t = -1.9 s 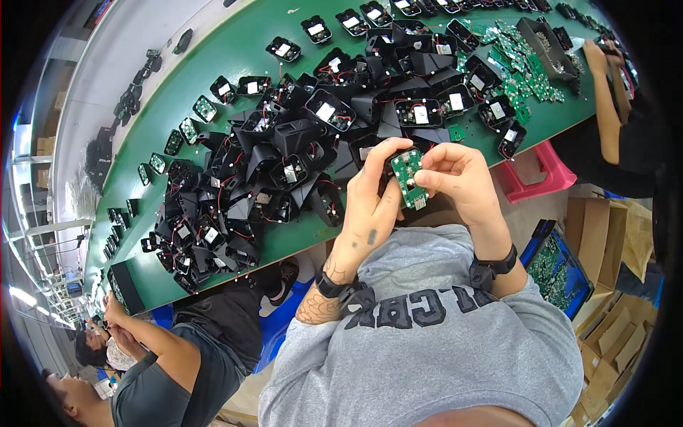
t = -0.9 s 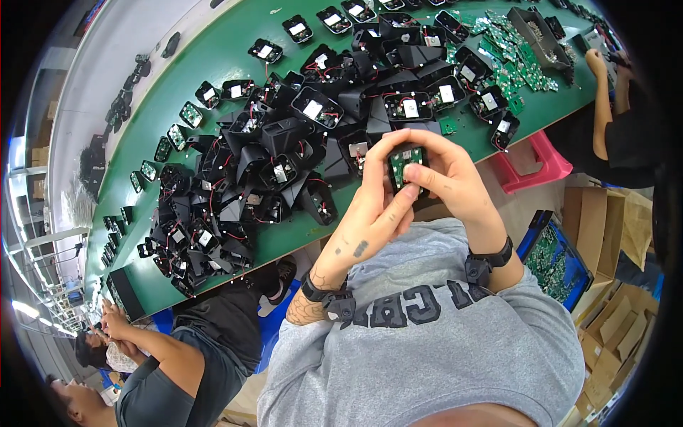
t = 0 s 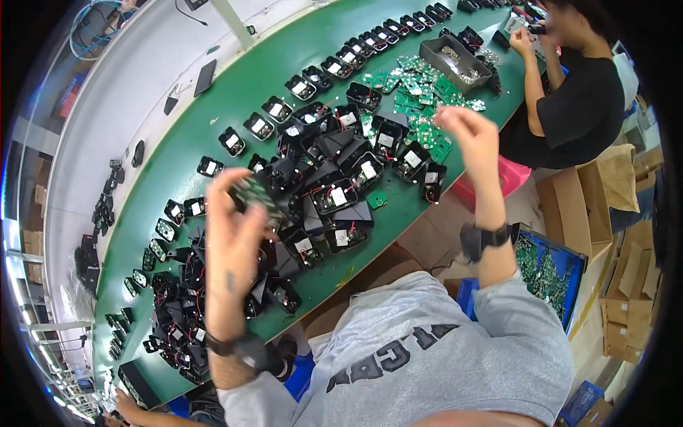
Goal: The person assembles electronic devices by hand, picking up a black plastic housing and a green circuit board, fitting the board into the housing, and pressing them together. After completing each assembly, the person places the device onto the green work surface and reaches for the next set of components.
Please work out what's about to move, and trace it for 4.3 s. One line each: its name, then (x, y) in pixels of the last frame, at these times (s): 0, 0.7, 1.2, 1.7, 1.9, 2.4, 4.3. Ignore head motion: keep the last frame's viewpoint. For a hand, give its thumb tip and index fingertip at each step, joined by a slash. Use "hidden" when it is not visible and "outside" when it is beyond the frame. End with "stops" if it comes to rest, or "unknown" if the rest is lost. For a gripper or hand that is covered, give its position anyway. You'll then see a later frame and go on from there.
black plastic housing: (254, 201) (194, 167) (194, 191) stops
green circuit board: (254, 199) (193, 166) (194, 190) stops
black plastic housing: (210, 168) (212, 167) (213, 167) (189, 149) (267, 208) (329, 252) (319, 241)
green circuit board: hidden hidden (447, 69) (431, 133) (392, 207) (345, 281) (330, 246)
left hand: (262, 206)/(245, 172) (223, 151)/(208, 138) (205, 174)/(199, 169) (179, 159)/(176, 150) (253, 226)/(243, 193) (334, 275)/(300, 235) (334, 259)/(292, 243)
right hand: (441, 121)/(436, 114) (449, 78)/(451, 74) (455, 78)/(451, 64) (438, 127)/(426, 109) (393, 186)/(374, 170) (348, 260)/(340, 249) (339, 260)/(337, 257)

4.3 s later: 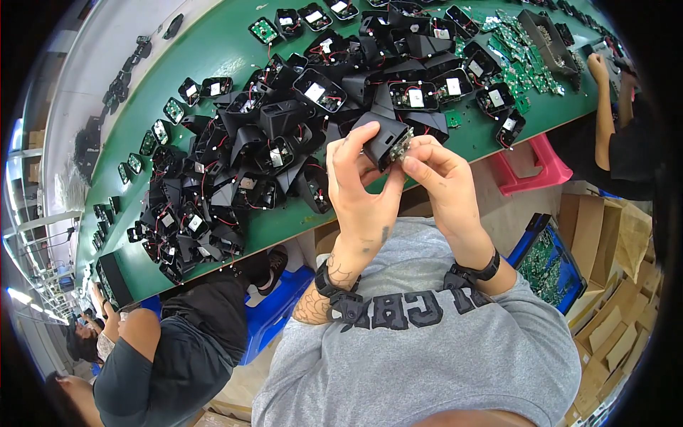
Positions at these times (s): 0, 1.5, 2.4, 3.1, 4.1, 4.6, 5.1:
black plastic housing: (382, 140) (396, 144) (413, 156) (419, 161) (416, 127) (208, 56) (211, 66)
green circuit board: (401, 146) (414, 149) (414, 162) (419, 161) (413, 127) (208, 55) (210, 65)
black plastic housing: (217, 88) (217, 88) (217, 88) (217, 88) (217, 88) (207, 98) (204, 101)
left hand: (401, 162)/(365, 124) (415, 171)/(379, 127) (409, 168)/(398, 123) (417, 179)/(403, 121) (400, 148)/(408, 100) (214, 60)/(201, 53) (180, 133)/(170, 136)
right hand: (407, 165)/(405, 162) (421, 157)/(424, 148) (423, 171)/(437, 148) (431, 155)/(418, 124) (415, 136)/(416, 103) (560, 109)/(551, 98) (560, 104)/(557, 97)

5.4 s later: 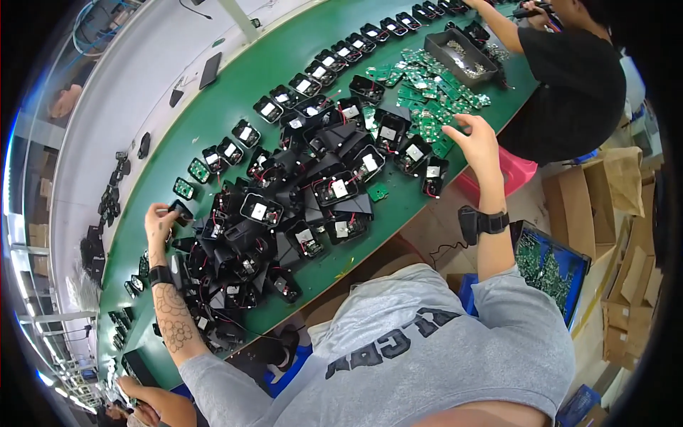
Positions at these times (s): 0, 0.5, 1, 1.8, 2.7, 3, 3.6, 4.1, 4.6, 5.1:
black plastic housing: (179, 212) (241, 256) (316, 238) (323, 243) (308, 246) (304, 252) (308, 261) (300, 270) (303, 272) (319, 276)
green circuit board: hidden hidden (440, 108) (358, 216) (325, 243) (321, 247) (323, 247) (319, 251) (317, 249) (326, 263)
left hand: (174, 213)/(166, 208) (224, 255)/(242, 237) (316, 263)/(296, 223) (336, 265)/(287, 229) (324, 251)/(294, 228) (322, 251)/(289, 237) (323, 255)/(287, 247) (317, 261)/(281, 260) (319, 260)/(278, 263) (330, 267)/(294, 267)
right hand: (449, 128)/(460, 119) (445, 115)/(449, 110) (443, 104)/(446, 91) (359, 220)/(342, 217) (347, 250)/(335, 244) (344, 258)/(336, 253) (339, 260)/(341, 249) (335, 255)/(334, 245) (337, 259)/(336, 251) (347, 262)/(348, 257)

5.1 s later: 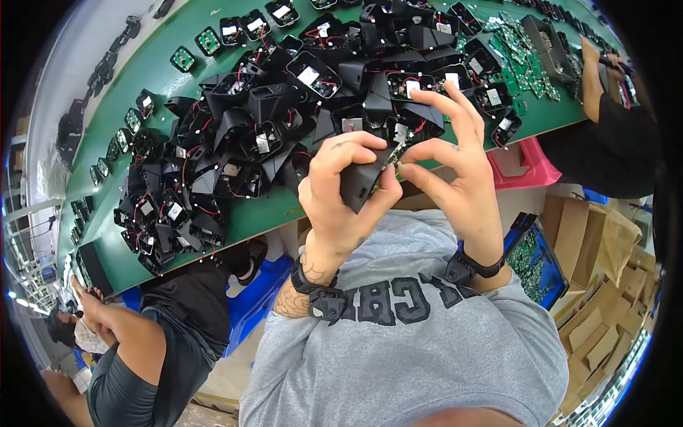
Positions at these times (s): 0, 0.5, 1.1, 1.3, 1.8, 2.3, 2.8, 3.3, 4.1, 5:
black plastic housing: (365, 179) (386, 190) (365, 164) (378, 153) (403, 155) (403, 157) (406, 155) (426, 140) (156, 48) (164, 60)
green circuit board: (392, 162) (410, 162) (403, 162) (413, 158) (406, 156) (405, 159) (405, 155) (418, 150) (156, 47) (164, 59)
left hand: (388, 170)/(359, 151) (394, 179)/(390, 162) (398, 186)/(364, 132) (399, 176)/(376, 126) (396, 173)/(395, 122) (410, 184)/(396, 120) (408, 175)/(388, 111) (407, 165)/(405, 125) (165, 53)/(151, 46) (134, 104)/(132, 105)
right hand: (413, 171)/(419, 166) (412, 176)/(417, 168) (416, 168)/(414, 149) (422, 166)/(416, 150) (417, 160)/(433, 145) (421, 170)/(430, 157) (414, 163)/(403, 118) (421, 159)/(419, 113) (516, 85)/(519, 82) (576, 131)/(580, 120)

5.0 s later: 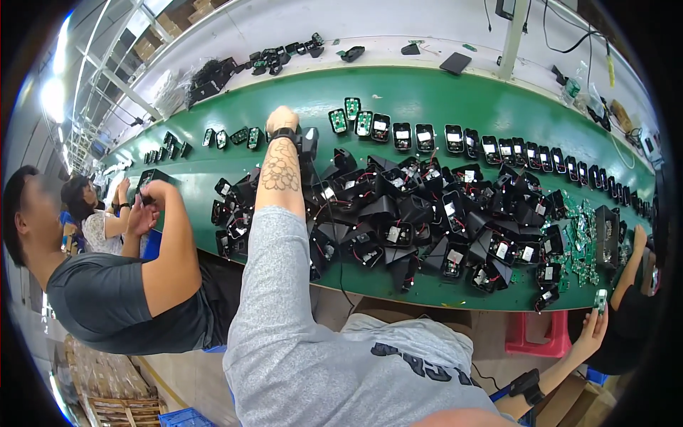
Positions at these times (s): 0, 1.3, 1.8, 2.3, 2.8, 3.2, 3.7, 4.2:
black plastic housing: hidden (473, 271) (473, 280) (467, 281) (466, 279) (464, 281) (458, 276) (458, 273)
green circuit board: (601, 301) (471, 310) (484, 295) (486, 302) (484, 288) (481, 289) (475, 285) (476, 283)
left hand: (292, 116)/(288, 114) (475, 280)/(483, 240) (478, 308)/(485, 250) (478, 315)/(483, 251) (471, 306)/(483, 247) (467, 300)/(478, 258) (468, 298)/(472, 254) (469, 297)/(472, 252)
right hand: (597, 312)/(604, 304) (488, 307)/(494, 296) (497, 287)/(500, 276) (487, 312)/(502, 302) (476, 309)/(486, 304) (482, 313)/(485, 308) (471, 312)/(473, 304) (467, 309)/(473, 304)

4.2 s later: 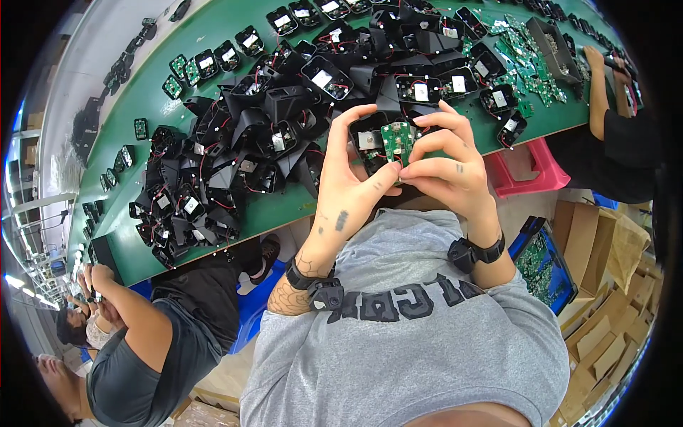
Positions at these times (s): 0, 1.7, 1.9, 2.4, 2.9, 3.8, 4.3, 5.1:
black plastic housing: (371, 142) (363, 142) (368, 143) (379, 148) (381, 154) (391, 148) (393, 150) (395, 152)
green circuit board: (398, 144) (395, 131) (402, 134) (413, 134) (403, 146) (392, 148) (394, 150) (397, 152)
left hand: (398, 165)/(372, 110) (390, 154)/(367, 121) (391, 157)/(377, 124) (391, 170)/(397, 130) (400, 173)/(373, 117) (399, 171)/(382, 117) (400, 170)/(366, 103) (407, 174)/(385, 121)
right hand: (408, 180)/(409, 171) (407, 151)/(410, 144) (408, 154)/(411, 143) (415, 159)/(423, 152) (412, 160)/(412, 147) (406, 144)/(411, 111) (402, 149)/(392, 116) (411, 153)/(411, 126)

